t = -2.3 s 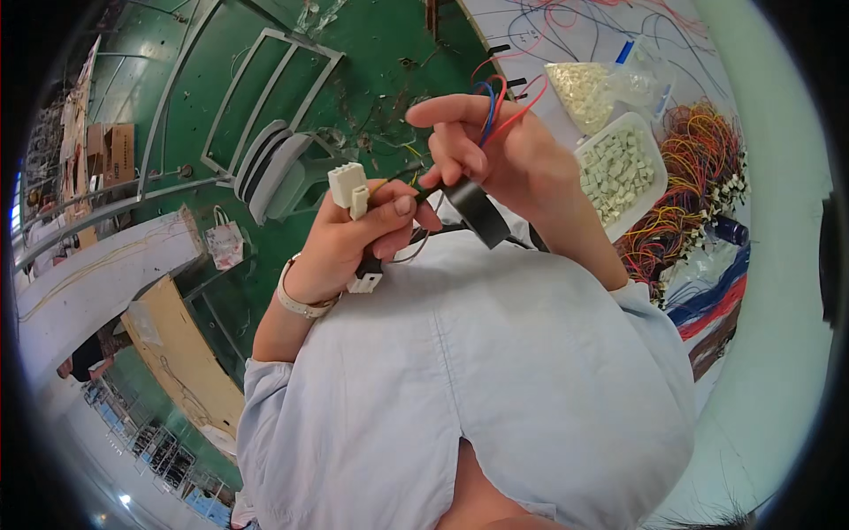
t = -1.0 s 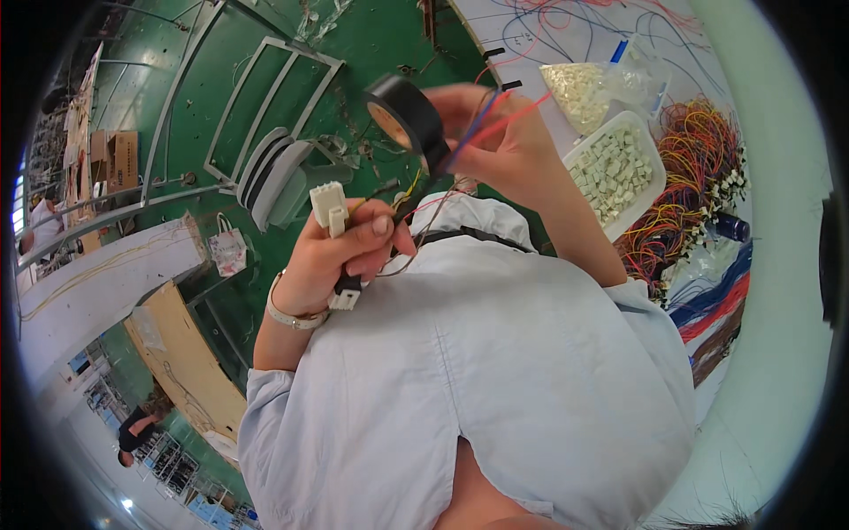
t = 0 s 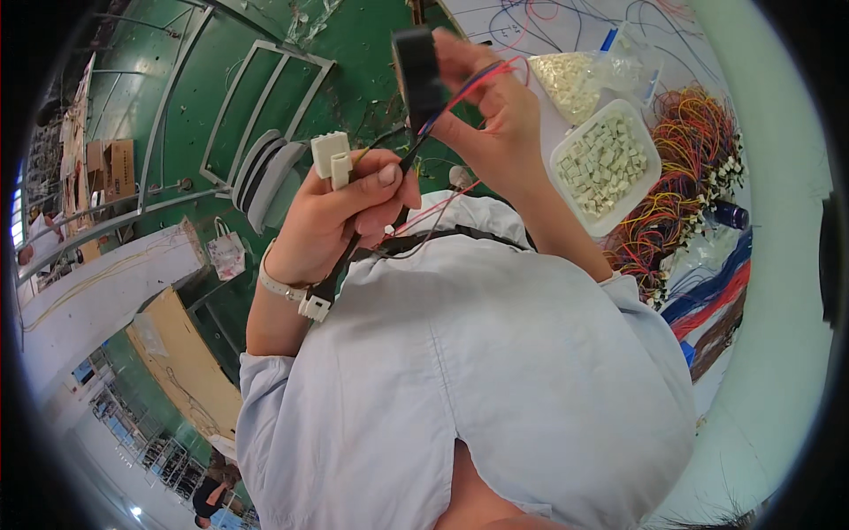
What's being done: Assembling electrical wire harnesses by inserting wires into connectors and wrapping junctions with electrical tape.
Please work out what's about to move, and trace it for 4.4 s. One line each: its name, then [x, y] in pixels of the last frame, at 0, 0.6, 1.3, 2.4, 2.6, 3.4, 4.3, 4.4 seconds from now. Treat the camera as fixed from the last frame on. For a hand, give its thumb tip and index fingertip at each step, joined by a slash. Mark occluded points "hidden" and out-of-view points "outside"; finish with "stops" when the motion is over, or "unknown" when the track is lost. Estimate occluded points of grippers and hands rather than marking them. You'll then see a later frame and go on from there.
black electrical tape roll: [419, 77] [433, 88] [427, 142] [496, 166] [479, 154] hidden [528, 79] [528, 79]
multicolored wire harness with white connectors: [393, 180] [388, 191] [367, 159] [375, 171] [382, 162] [378, 192] [255, 271] [257, 278]
left hand: [392, 167]/[407, 192] [388, 177]/[400, 206] [374, 132]/[397, 154] [399, 152]/[404, 177] [397, 148]/[402, 169] [380, 178]/[385, 200] [168, 280]/[178, 259] [164, 280]/[174, 261]
right hand: [433, 118]/[436, 56] [434, 117]/[424, 54] [422, 164]/[396, 132] [487, 119]/[446, 105] [464, 133]/[447, 119] [497, 71]/[506, 57] [457, 52]/[469, 53] [489, 38]/[505, 39]

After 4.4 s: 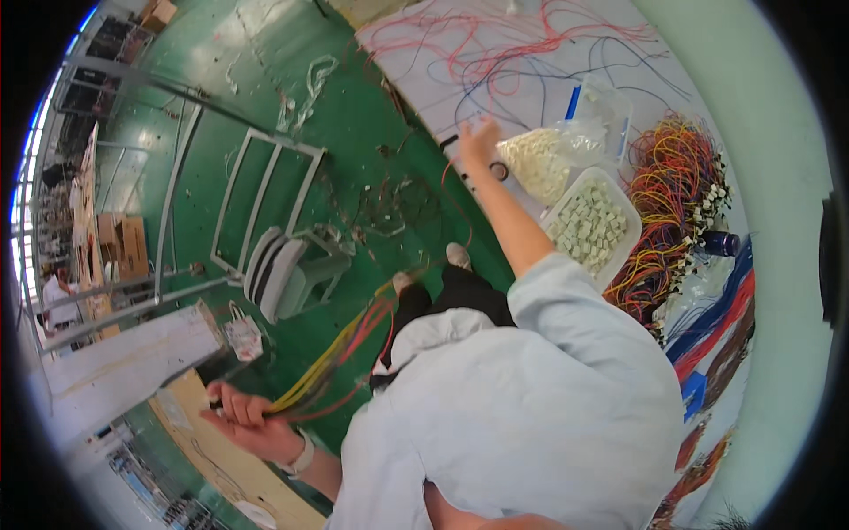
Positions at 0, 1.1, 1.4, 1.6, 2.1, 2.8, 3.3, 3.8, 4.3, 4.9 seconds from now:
multicolored wire harness with white connectors: [276, 407] [251, 244] [184, 279] [171, 297] [241, 320] [248, 355] [135, 363] [144, 317] [151, 283] [277, 245]
left hand: [206, 409]/[212, 398] [204, 215]/[208, 216] [133, 264]/[139, 274] [118, 286]/[124, 293] [179, 297]/[200, 305] [157, 335]/[179, 367] [52, 385]/[80, 407] unknown
right hand: [454, 137]/[470, 134] [492, 305]/[496, 310] [524, 329]/[531, 333] [524, 316]/[528, 317] [254, 344]/[236, 309] [304, 366]/[294, 335] [313, 326]/[264, 249] [240, 254]/[228, 291] [376, 211]/[396, 226] [277, 248]/[287, 249]

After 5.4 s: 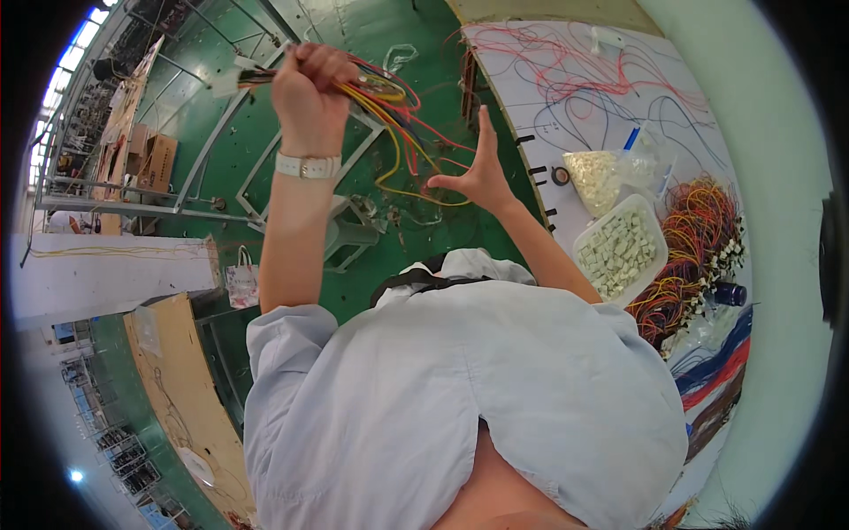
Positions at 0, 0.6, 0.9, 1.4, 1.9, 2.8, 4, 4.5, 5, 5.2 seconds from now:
multicolored wire harness with white connectors: [358, 90] [313, 34] [308, 50] [352, 172] [432, 162] [402, 153] [394, 164] [402, 169] [415, 189] [413, 190]
left hand: [292, 41]/[303, 58] outside/[197, 22] [207, 8]/[197, 33] [283, 124]/[286, 140] [421, 142]/[436, 149] [370, 120]/[381, 128] [377, 133]/[390, 139] [395, 148]/[409, 151] [406, 159]/[415, 171] [403, 160]/[412, 168]
right hand: [433, 179]/[489, 107] [377, 160]/[372, 117] [365, 180]/[361, 181] [525, 121]/[517, 134] [423, 116]/[419, 131] [432, 188]/[427, 190] [412, 187]/[430, 176] [411, 185]/[397, 162] [508, 103]/[489, 103] [527, 86]/[501, 85]

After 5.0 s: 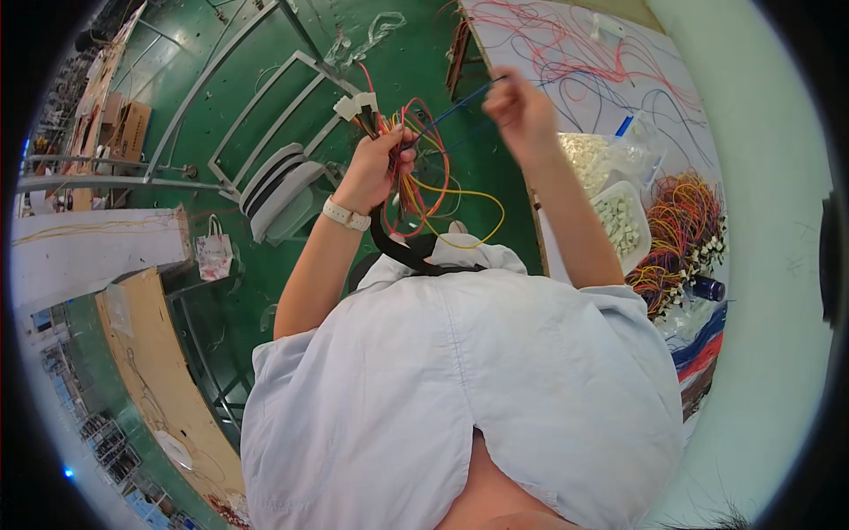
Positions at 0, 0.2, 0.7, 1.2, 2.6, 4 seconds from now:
multicolored wire harness with white connectors: [406, 156] [403, 158] [410, 168] [416, 137] [372, 148] [587, 220]
left hand: [396, 125]/[406, 138] [393, 126]/[402, 135] [401, 130]/[411, 132] [397, 107]/[412, 108] [416, 163]/[407, 146] [607, 182]/[606, 187]
right hand: [515, 74]/[495, 73] [538, 60]/[511, 55] [412, 155]/[408, 152] [437, 90]/[428, 89] [401, 137]/[402, 150] [630, 327]/[644, 290]

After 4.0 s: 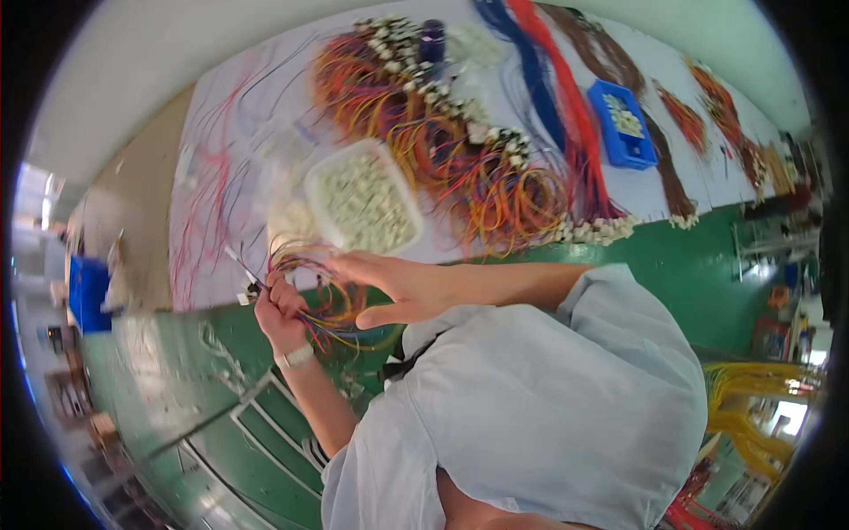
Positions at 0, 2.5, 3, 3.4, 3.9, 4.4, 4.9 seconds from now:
black electrical tape roll: [286, 266] [286, 266] [286, 266] [286, 266] [286, 266] [293, 259] [406, 525]
long yellow wires: hidden [200, 495] [219, 458] [237, 417] [248, 432] [316, 499] outside
left hand: [268, 275]/[269, 284] outside [228, 467]/[217, 458] [250, 429]/[242, 434] [262, 419]/[261, 413] [332, 490]/[334, 487] outside
right hand: [360, 320]/[336, 273] [92, 431]/[98, 433] [228, 459]/[200, 446] [235, 406]/[228, 403] [275, 405]/[268, 399] [296, 269]/[293, 260] [393, 524]/[409, 528]

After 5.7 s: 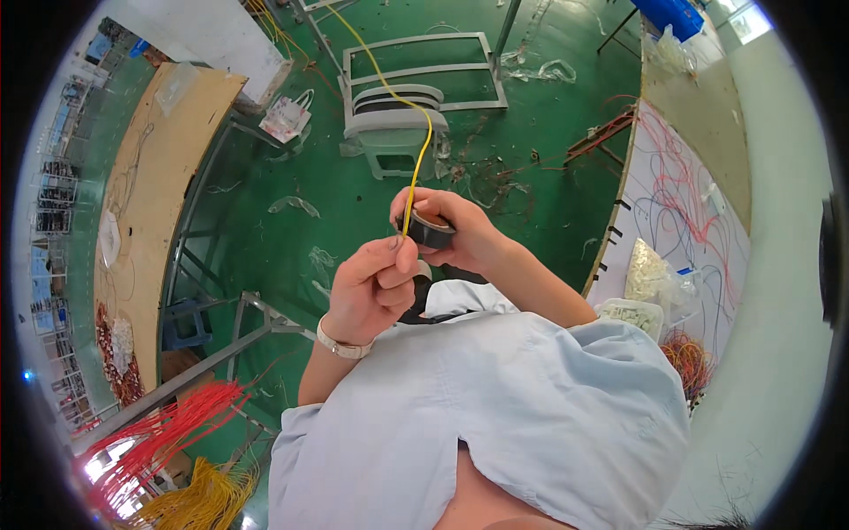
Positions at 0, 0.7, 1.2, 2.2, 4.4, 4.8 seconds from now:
black electrical tape roll: [428, 229] [341, 172] [401, 179] hidden hidden hidden
long yellow wires: [415, 179] [370, 129] [419, 142] [411, 166] [140, 316] [170, 195]
left hand: [390, 237]/[397, 266] [363, 200]/[376, 208] [371, 194]/[374, 196] [361, 222]/[362, 218] [279, 511]/[278, 507] [268, 415]/[271, 417]
right hand: [422, 202]/[399, 216] [431, 198]/[389, 175] [398, 204]/[369, 159] [385, 220]/[390, 232] unknown

